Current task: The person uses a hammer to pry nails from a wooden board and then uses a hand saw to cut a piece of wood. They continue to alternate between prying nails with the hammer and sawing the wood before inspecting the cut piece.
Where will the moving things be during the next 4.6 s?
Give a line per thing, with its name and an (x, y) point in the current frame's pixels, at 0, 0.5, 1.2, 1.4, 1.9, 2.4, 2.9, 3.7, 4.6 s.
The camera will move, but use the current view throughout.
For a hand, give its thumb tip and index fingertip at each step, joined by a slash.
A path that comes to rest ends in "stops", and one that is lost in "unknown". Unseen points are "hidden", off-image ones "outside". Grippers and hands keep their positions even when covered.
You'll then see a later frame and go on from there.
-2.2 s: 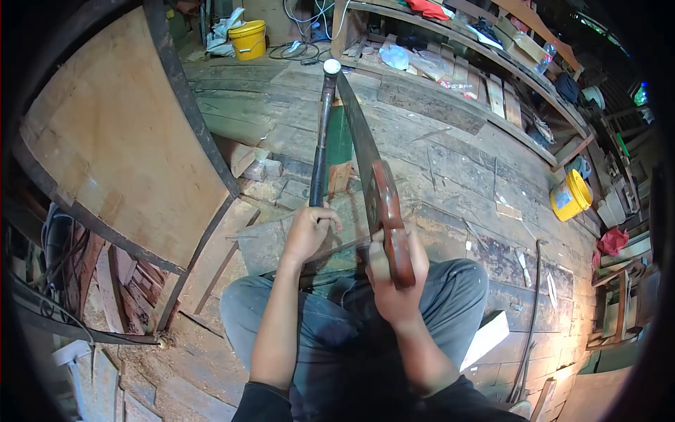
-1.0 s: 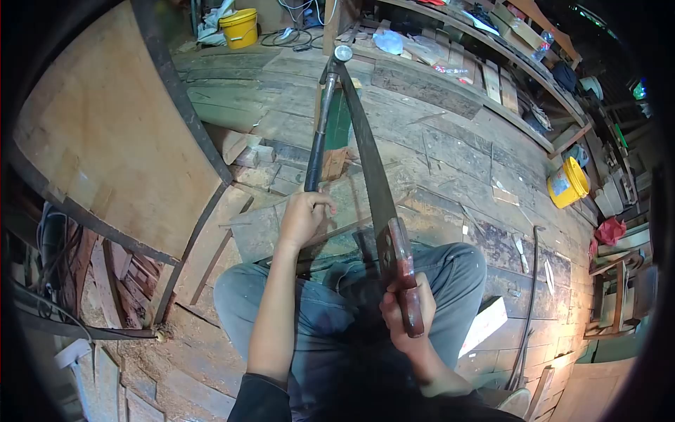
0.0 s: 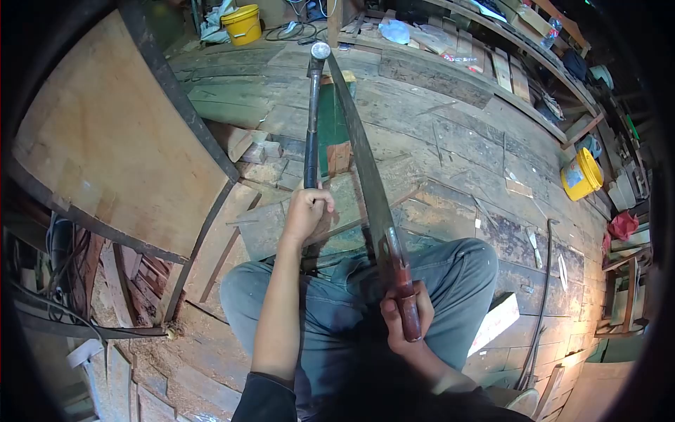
claw hammer with black grip: (313, 118) (329, 123) (308, 119) (320, 123) (293, 115) (282, 180) (264, 187) (256, 205) (256, 205)
hand saw with red-brown handle: (374, 195) (399, 202) (382, 186) (387, 199) (387, 194) (422, 208) (415, 238) (418, 294) (400, 226)
green-painted wooden block: (333, 124) (333, 124) (333, 124) (333, 124) (333, 124) (333, 124) (333, 124) (351, 185) (348, 181)
left hand: (323, 201)/(327, 207) (325, 207)/(332, 210) (322, 203)/(328, 208) (319, 207)/(326, 209) (309, 201)/(319, 201) (303, 213)/(311, 200) (291, 205)/(278, 172) (370, 211)/(369, 179) (353, 226)/(350, 194)
right hand: (385, 300)/(393, 293) (413, 311)/(417, 308) (410, 290)/(419, 287) (406, 303)/(416, 295) (415, 293)/(419, 290) (446, 343)/(459, 333) (447, 383)/(456, 377) (445, 407)/(456, 395) (433, 293)/(427, 293)

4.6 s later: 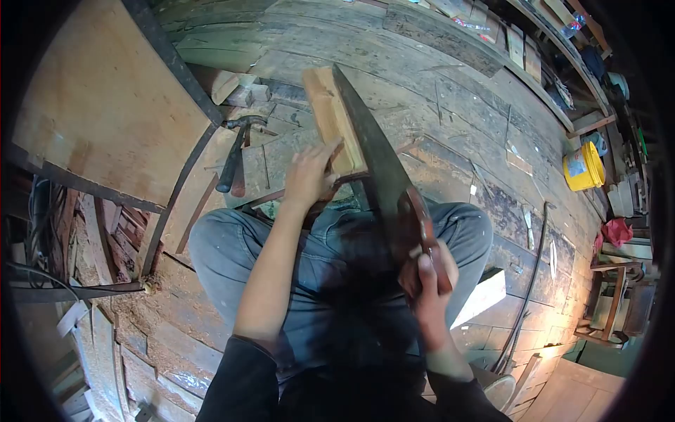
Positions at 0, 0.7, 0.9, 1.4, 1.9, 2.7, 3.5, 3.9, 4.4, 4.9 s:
hand saw with red-brown handle: (388, 174) (357, 157) (356, 156) (355, 157) (357, 156) (406, 147) (426, 150) (423, 144) (386, 147) (371, 151)
green-painted wooden block: (333, 121) (321, 111) (321, 111) (318, 111) (318, 111) (343, 117) (390, 118) (374, 109) (358, 107) (348, 107)
left hand: (338, 174)/(337, 138) (341, 173)/(333, 133) (341, 173)/(332, 133) (342, 173)/(331, 134) (343, 174)/(332, 135) (324, 149)/(291, 132) (339, 149)/(318, 103) (348, 157)/(338, 117) (342, 168)/(350, 135) (341, 169)/(349, 138)
right hand: (420, 256)/(414, 256) (380, 223)/(378, 225) (378, 225)/(376, 230) (379, 228)/(377, 229) (382, 224)/(381, 226) (422, 209)/(411, 208) (436, 212)/(422, 208) (435, 222)/(422, 215) (406, 216)/(397, 214) (390, 216)/(384, 219)

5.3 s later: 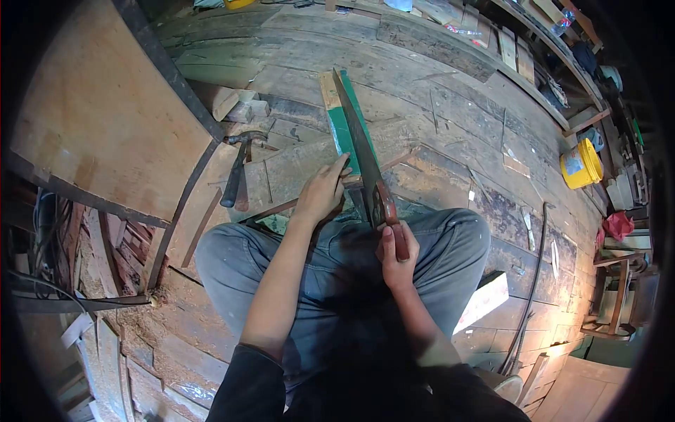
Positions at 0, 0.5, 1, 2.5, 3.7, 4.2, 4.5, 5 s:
hand saw with red-brown handle: (367, 164) (366, 170) (368, 166) (365, 157) (349, 135) (352, 146) (355, 156) (351, 129)
green-painted wooden block: (343, 124) (340, 126) (339, 125) (341, 125) (335, 113) stops
right hand: (385, 227)/(381, 232) (388, 235)/(383, 241) (388, 232)/(384, 238) (375, 225)/(373, 221) (363, 197)/(360, 193) (364, 212)/(362, 207) (367, 227)/(365, 223) (361, 183)/(359, 182)

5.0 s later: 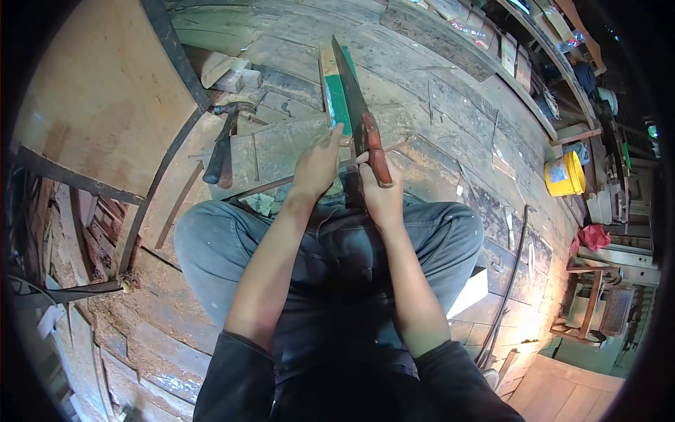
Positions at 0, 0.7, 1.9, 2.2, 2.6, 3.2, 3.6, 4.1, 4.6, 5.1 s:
hand saw with red-brown handle: (359, 110) (353, 112) (364, 154) (358, 114) (362, 163) (366, 169) (361, 128) (356, 119) (362, 145) (362, 173)
right hand: (363, 168)/(361, 166) (354, 177)/(354, 173) (373, 235)/(370, 234) (365, 181)/(364, 179) (367, 250)/(365, 246) (373, 252)/(371, 248) (367, 204)/(365, 199) (358, 191)/(357, 182) (365, 219)/(364, 214) (365, 257)/(363, 253)

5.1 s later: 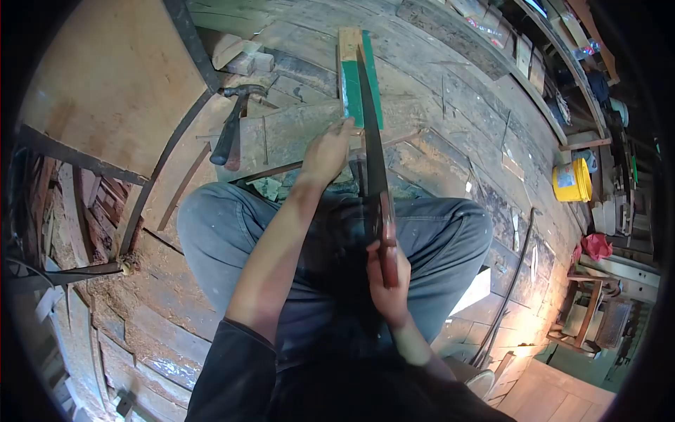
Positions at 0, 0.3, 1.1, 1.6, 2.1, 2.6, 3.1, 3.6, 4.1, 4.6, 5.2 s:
hand saw with red-brown handle: (376, 161) (374, 95) (373, 143) (373, 101) (378, 100) (376, 145) (376, 167) (381, 85) (453, 92) (412, 83) (385, 82)
left hand: (341, 141)/(348, 123) (342, 142)/(350, 123) (342, 141)/(350, 120) (343, 142)/(351, 122) (344, 142)/(351, 122) (344, 143)/(352, 120) (343, 142)/(350, 122) (345, 138)/(353, 112) (346, 124)/(348, 93) (345, 110)/(342, 77) (299, 94)/(291, 71)
right hand: (374, 248)/(372, 243) (370, 158)/(370, 155) (371, 223)/(370, 220) (366, 167)/(367, 163) (372, 164)/(373, 160) (373, 222)/(373, 218) (374, 247)/(374, 243) (384, 125)/(380, 119) (450, 134)/(446, 122) (416, 137)/(411, 126) (383, 147)/(379, 135)

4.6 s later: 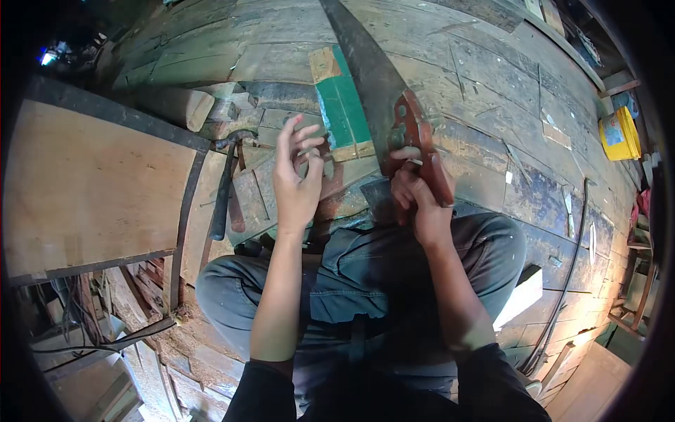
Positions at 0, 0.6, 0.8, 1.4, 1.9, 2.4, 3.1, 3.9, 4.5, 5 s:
hand saw with red-brown handle: (385, 93) (346, 108) (357, 147) (366, 207) (358, 186) (349, 172) (379, 211) (364, 174) (427, 149) (460, 152)
green-painted wooden block: (341, 103) (341, 103) (341, 103) (341, 103) (341, 103) (341, 103) (341, 103) (341, 103) (341, 103) (331, 65)
left hand: (316, 155)/(299, 117) (259, 156)/(243, 132) (267, 158)/(249, 134) (154, 192)/(138, 167) (169, 181)/(157, 161) (165, 178)/(157, 160) (171, 175)/(161, 155) (185, 170)/(176, 150) (285, 124)/(264, 97) (348, 90)/(293, 69)
right hand: (407, 170)/(400, 153) (370, 190)/(362, 176) (377, 239)/(373, 223) (397, 303)/(393, 289) (387, 276)/(382, 265) (385, 260)/(378, 250) (413, 316)/(411, 311) (393, 251)/(389, 243) (437, 238)/(435, 219) (462, 232)/(459, 218)

